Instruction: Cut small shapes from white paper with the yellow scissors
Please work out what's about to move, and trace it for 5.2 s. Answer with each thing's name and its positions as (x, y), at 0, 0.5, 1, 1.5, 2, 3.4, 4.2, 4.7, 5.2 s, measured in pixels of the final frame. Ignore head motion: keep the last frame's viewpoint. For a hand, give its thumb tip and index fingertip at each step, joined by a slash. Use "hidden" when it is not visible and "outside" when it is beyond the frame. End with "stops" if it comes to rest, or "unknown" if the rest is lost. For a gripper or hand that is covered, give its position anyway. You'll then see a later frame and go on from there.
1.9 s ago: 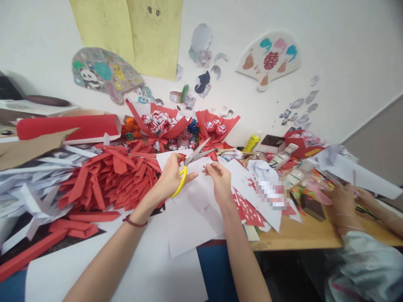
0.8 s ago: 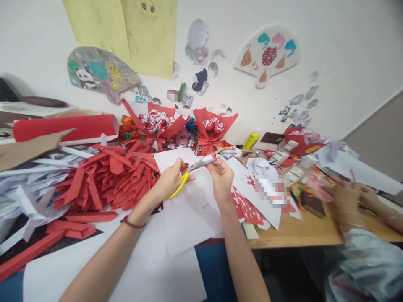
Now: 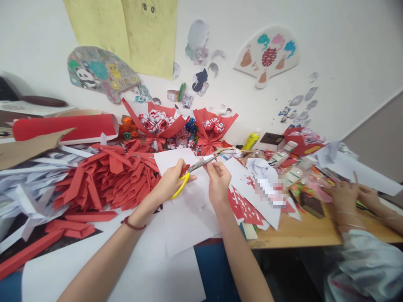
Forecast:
yellow and red-handled scissors: (189, 170) (193, 172) (194, 172) (177, 157) (179, 160) (187, 171) (178, 159) (179, 163) (176, 161)
small white paper piece: (207, 160) (209, 162) (208, 162) (193, 168) (194, 169) (201, 164) (194, 169) (191, 171) (190, 169)
left hand: (194, 176)/(183, 173) (197, 177)/(187, 176) (200, 177)/(189, 178) (192, 165)/(180, 163) (190, 170)/(180, 163) (195, 177)/(182, 173) (187, 164)/(178, 166) (190, 170)/(178, 167) (189, 166)/(177, 167)
right hand: (209, 162)/(210, 166) (210, 163)/(210, 168) (208, 163)/(209, 168) (196, 169)/(194, 172) (201, 165)/(199, 166) (202, 166)/(202, 170) (197, 167)/(194, 169) (191, 171)/(190, 174) (195, 172)/(192, 173)

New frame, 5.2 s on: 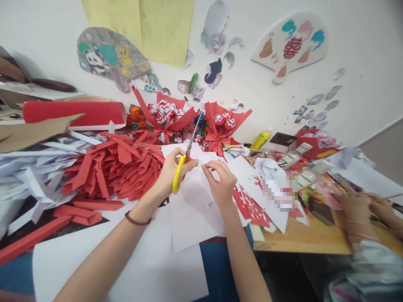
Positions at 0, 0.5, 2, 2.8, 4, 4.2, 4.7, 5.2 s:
yellow and red-handled scissors: (186, 154) (188, 155) (189, 168) (189, 168) (197, 169) (199, 169) (194, 158) (190, 158)
small white paper piece: (201, 164) (199, 166) (212, 161) (212, 162) (216, 159) (217, 159) (208, 164) (207, 163)
left hand: (200, 161)/(188, 161) (201, 162)/(188, 162) (195, 179)/(186, 167) (194, 179)/(186, 166) (205, 174)/(190, 169) (207, 175)/(192, 171) (208, 166)/(194, 164) (205, 166)/(191, 161)
right hand: (206, 167)/(203, 168) (202, 170)/(201, 166) (212, 167)/(215, 165) (213, 168)/(215, 165) (217, 162)/(219, 164) (217, 162)/(220, 164) (210, 164)/(210, 165) (210, 164)/(209, 163)

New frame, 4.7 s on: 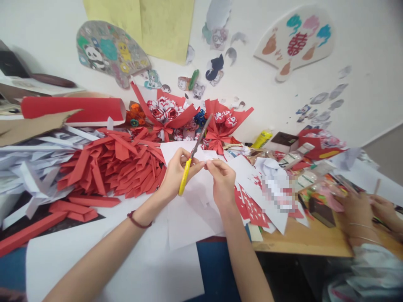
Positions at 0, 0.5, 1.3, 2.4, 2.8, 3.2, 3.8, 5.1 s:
yellow and red-handled scissors: (191, 156) (187, 156) (194, 168) (197, 169) (198, 169) (198, 169) (199, 169) (186, 155)
small white paper piece: (207, 162) (205, 162) (218, 156) (219, 156) (219, 155) (219, 155) (219, 156) (200, 167)
left hand: (206, 164)/(192, 162) (203, 164)/(189, 159) (204, 175)/(193, 168) (207, 175)/(193, 170) (206, 174)/(193, 170) (207, 175)/(193, 171) (208, 175)/(193, 172) (199, 166)/(187, 159)
right hand: (208, 162)/(209, 164) (209, 162)/(207, 161) (223, 158)/(223, 157) (223, 159)/(223, 157) (223, 159)/(222, 158) (223, 159)/(222, 158) (222, 159)/(222, 160) (203, 167)/(203, 167)

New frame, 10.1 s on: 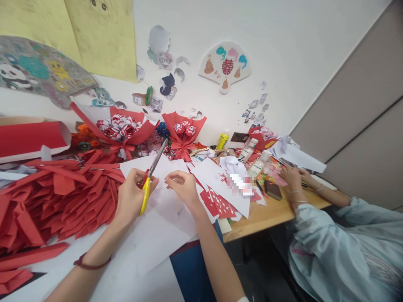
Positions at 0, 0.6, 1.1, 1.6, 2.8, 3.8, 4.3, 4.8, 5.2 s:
yellow and red-handled scissors: (150, 174) (151, 175) (150, 175) (149, 176) (147, 176) (161, 184) stops
small white paper piece: (164, 180) (162, 183) (164, 180) (164, 179) (176, 170) stops
left hand: (158, 182)/(147, 179) (159, 182)/(149, 181) (158, 182)/(147, 181) (159, 181)/(148, 180) (159, 180)/(149, 176) (169, 188)/(157, 185) stops
right hand: (166, 179)/(166, 179) (164, 181)/(165, 181) (166, 177)/(165, 178) (166, 178)/(166, 178) (178, 170)/(179, 169) stops

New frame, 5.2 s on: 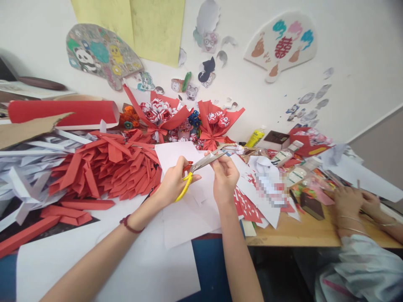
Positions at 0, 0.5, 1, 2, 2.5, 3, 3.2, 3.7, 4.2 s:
yellow and red-handled scissors: (191, 169) (192, 169) (192, 169) (175, 157) (187, 168) stops
small white paper piece: (212, 155) (211, 156) (210, 157) (195, 165) (209, 157) stops
left hand: (198, 176)/(188, 171) (199, 176)/(186, 171) (199, 176)/(186, 171) (190, 162)/(179, 160) (195, 173)/(185, 168) (193, 176)/(182, 169) stops
right hand: (215, 159)/(215, 159) (214, 160)/(213, 159) (212, 160)/(212, 159) (197, 167)/(198, 166) (209, 162)/(210, 159) stops

